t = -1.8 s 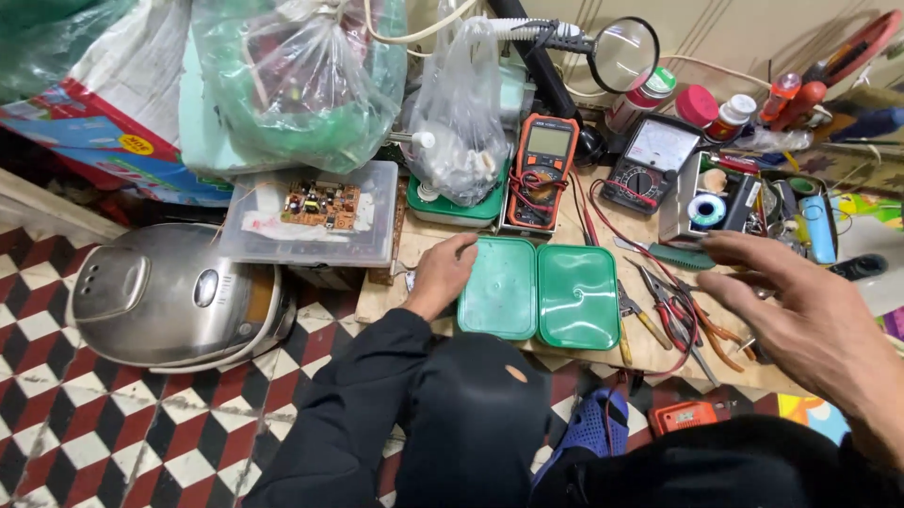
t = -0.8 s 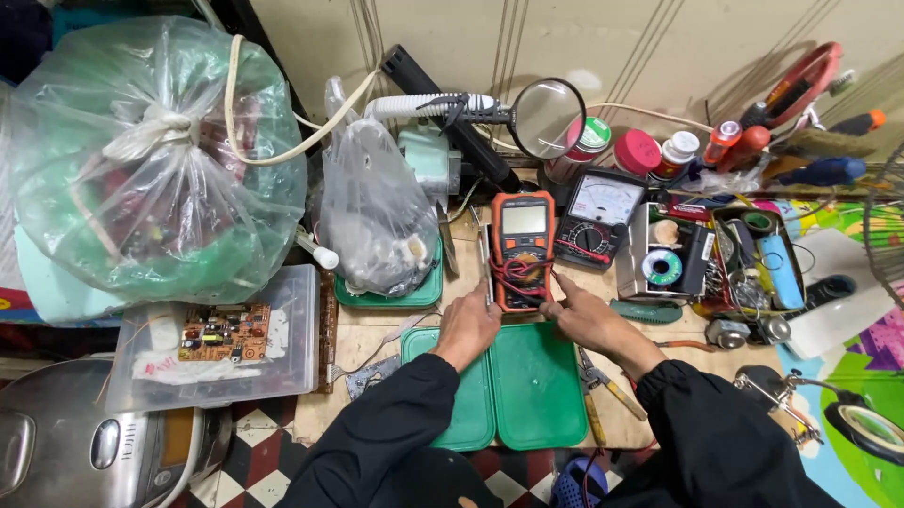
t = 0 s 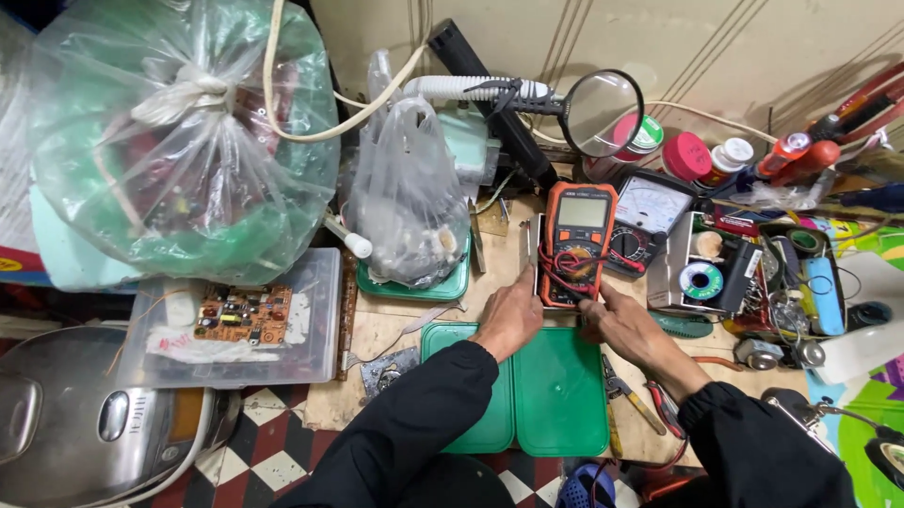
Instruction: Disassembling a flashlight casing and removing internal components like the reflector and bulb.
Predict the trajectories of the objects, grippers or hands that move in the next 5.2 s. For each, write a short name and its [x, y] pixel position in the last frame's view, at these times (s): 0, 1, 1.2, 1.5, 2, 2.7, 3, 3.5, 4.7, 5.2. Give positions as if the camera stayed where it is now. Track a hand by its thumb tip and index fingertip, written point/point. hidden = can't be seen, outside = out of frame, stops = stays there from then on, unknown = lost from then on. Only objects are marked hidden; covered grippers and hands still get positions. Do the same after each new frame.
orange digital multimeter in its box: [576, 246] [583, 211] [579, 216] [585, 226] stops
small clear plastic bag of parts: [407, 200] [407, 200] [407, 200] [407, 200] [407, 200] [424, 223] [438, 226] [509, 445] [526, 462] [532, 433]
left hand: [534, 300]/[527, 267] [541, 262]/[538, 232] [546, 267]/[537, 232] [458, 322]/[461, 292] [409, 319]/[356, 278] [425, 127]/[411, 132] [447, 102]/[449, 119] [535, 357]/[541, 357] outside/[396, 507] [522, 385]/[525, 351]
right hand: [577, 306]/[577, 287] [582, 267]/[589, 251] [582, 266]/[593, 252] [610, 308]/[627, 271] [612, 396]/[618, 343] [626, 409]/[623, 356] [626, 402]/[627, 353] [519, 443]/[548, 337] [669, 474]/[659, 443] [600, 453]/[587, 387]

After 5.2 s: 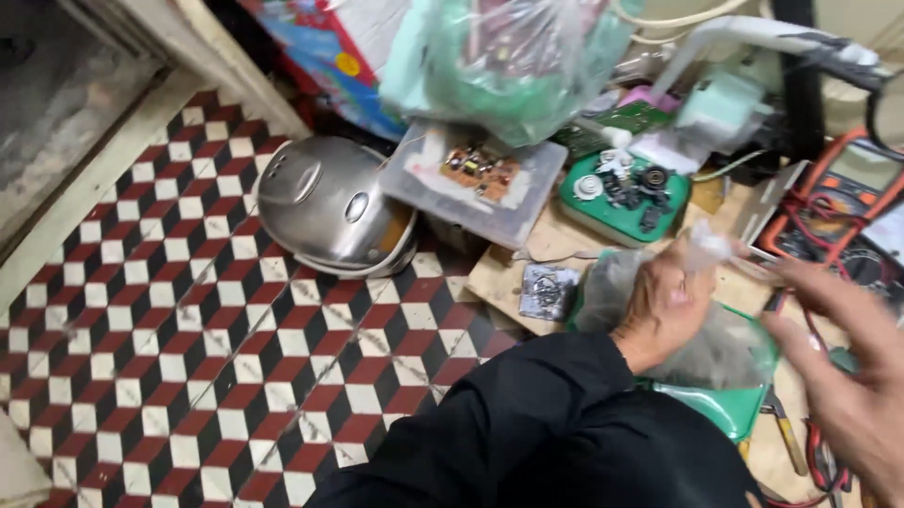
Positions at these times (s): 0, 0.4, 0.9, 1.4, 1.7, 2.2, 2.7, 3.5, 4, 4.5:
small clear plastic bag of parts: [685, 332] [461, 315] [409, 309] hidden hidden hidden hidden hidden [433, 312] [433, 312]
long black flashlight body tube: [799, 78] [799, 78] [799, 78] [799, 78] [799, 78] [788, 40] [897, 30] outside outside [768, 440]
black flashlight head housing: hidden hidden hidden hidden hidden hidden hidden outside outside [804, 229]
flashlight bezel with silver reflector: hidden hidden hidden hidden hidden hidden hidden outside outside [821, 183]
left hand: [713, 272]/[728, 246] [410, 257]/[443, 243] [338, 267]/[359, 263] [639, 98]/[684, 4] outside [790, 2]/outside outside outside outside [813, 190]/[822, 147]

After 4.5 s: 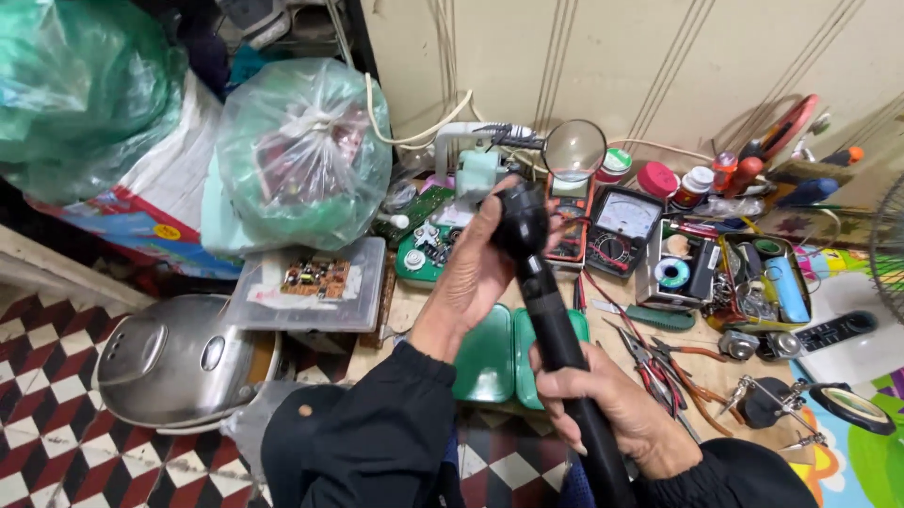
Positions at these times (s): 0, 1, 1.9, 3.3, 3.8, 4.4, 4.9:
long black flashlight body tube: [576, 388] [535, 385] [507, 323] [526, 357] [519, 364] [532, 334] [517, 347]
black flashlight head housing: [523, 233] [444, 235] [412, 230] [392, 230] [389, 235] [385, 233] [381, 237]
flashlight bezel with silver reflector: [517, 202] [424, 208] [380, 210] [369, 204] [366, 209] [360, 211] [358, 215]
left hand: [495, 210]/[519, 178] [423, 199]/[437, 193] [379, 199]/[391, 197] [350, 202]/[378, 193] [347, 205]/[376, 197] [344, 209]/[368, 202] [339, 212]/[368, 207]
right hand: [549, 382]/[538, 373] [507, 380]/[508, 372] [541, 390]/[551, 362] [573, 383]/[537, 394] [573, 383]/[542, 399] [584, 375]/[570, 348] [590, 375]/[564, 385]

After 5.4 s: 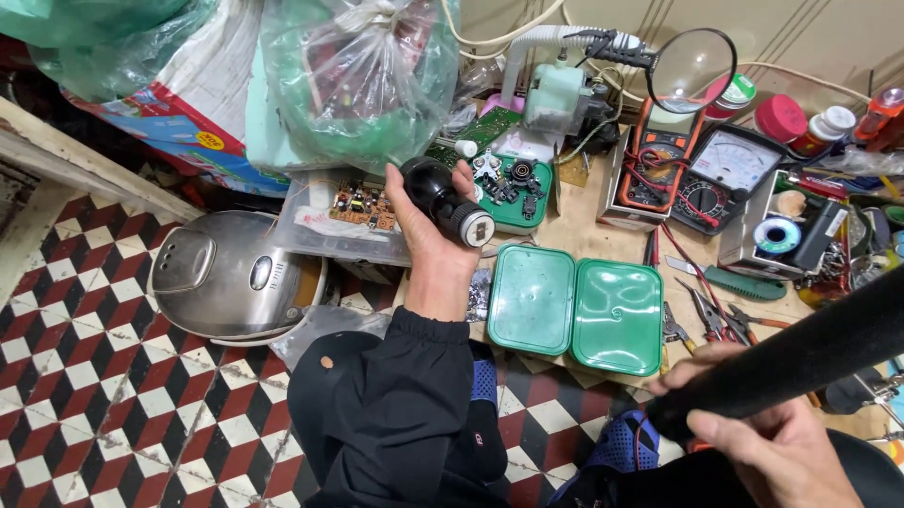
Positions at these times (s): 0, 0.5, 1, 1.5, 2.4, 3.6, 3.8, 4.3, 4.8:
long black flashlight body tube: [791, 353] [715, 315] outside [850, 373] [765, 313] [583, 186] [573, 197] stops
black flashlight head housing: [449, 206] [461, 213] [471, 222] [526, 273] [520, 299] [505, 282] [511, 286] [544, 315] [538, 323]
flashlight bezel with silver reflector: [421, 176] [434, 191] [448, 184] [506, 234] [505, 258] [482, 253] [491, 260] [524, 298] [518, 316]
left hand: [390, 165]/[431, 168] [406, 182]/[444, 184] [426, 176]/[453, 175] [496, 222]/[507, 226] [492, 248]/[509, 255] [465, 239]/[505, 253] [469, 255]/[507, 260] [505, 283]/[543, 300] [509, 287]/[533, 316]
right hand: [705, 425]/[702, 351] [682, 369]/[690, 354] outside [791, 350]/[832, 324] [752, 311]/[748, 297] [587, 212]/[601, 205] [607, 255]/[598, 229] [535, 348]/[548, 299] [516, 334]/[543, 299]

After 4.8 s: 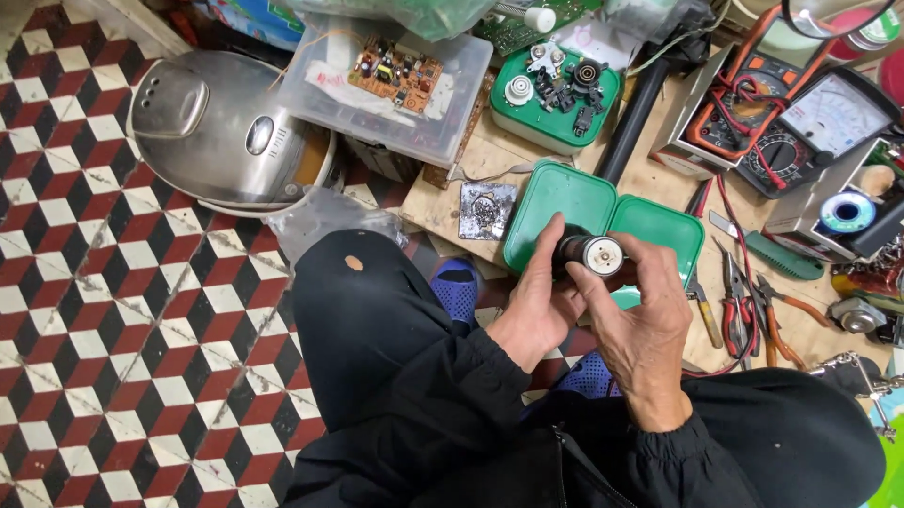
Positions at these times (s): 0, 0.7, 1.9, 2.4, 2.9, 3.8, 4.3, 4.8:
black flashlight head housing: [586, 254] [570, 227] [572, 233] [576, 241] [578, 241] [577, 243] [573, 247] [604, 292]
flashlight bezel with silver reflector: [565, 243] [515, 204] [543, 192] [553, 197] [559, 199] [557, 203] [555, 203] [607, 240]
left hand: [560, 211]/[570, 247] [529, 182]/[521, 198] [519, 187]/[540, 170] [536, 195]/[549, 167] [546, 202]/[557, 172] [543, 199]/[559, 177] [525, 191]/[570, 211] [632, 273]/[625, 200]
right hand: [567, 262]/[609, 228] [599, 264]/[626, 223] [618, 268]/[603, 246] [610, 274]/[592, 259] [606, 275]/[591, 264] [606, 280]/[591, 270] [601, 275]/[585, 271] [567, 334]/[570, 334]

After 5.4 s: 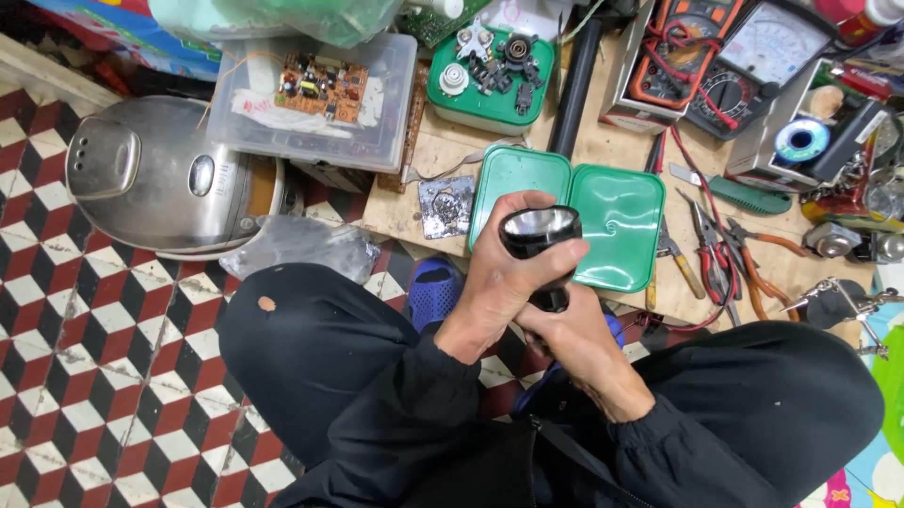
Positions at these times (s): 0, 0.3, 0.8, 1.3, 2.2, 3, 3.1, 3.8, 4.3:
black flashlight head housing: [547, 275] [541, 254] [557, 281] [570, 279] [592, 277] [549, 251] [546, 249] [539, 244] [543, 265]
flashlight bezel with silver reflector: [540, 229] [540, 219] [530, 227] [601, 291] [558, 241] [508, 204] [508, 202] [505, 196] [484, 188]
left hand: [586, 251]/[551, 202] [601, 239]/[527, 182] [560, 274]/[543, 168] [641, 340]/[622, 207] [600, 288]/[565, 169] [521, 218]/[513, 157] [522, 217]/[515, 156] [517, 208]/[510, 153] [440, 175]/[515, 173]
right hand: [517, 305]/[532, 323] [522, 278]/[539, 263] [540, 309]/[551, 280] [605, 295]/[575, 277] [632, 262]/[584, 251] [606, 265]/[550, 278] [579, 286]/[560, 268] [588, 282]/[553, 260] [590, 303]/[561, 289]

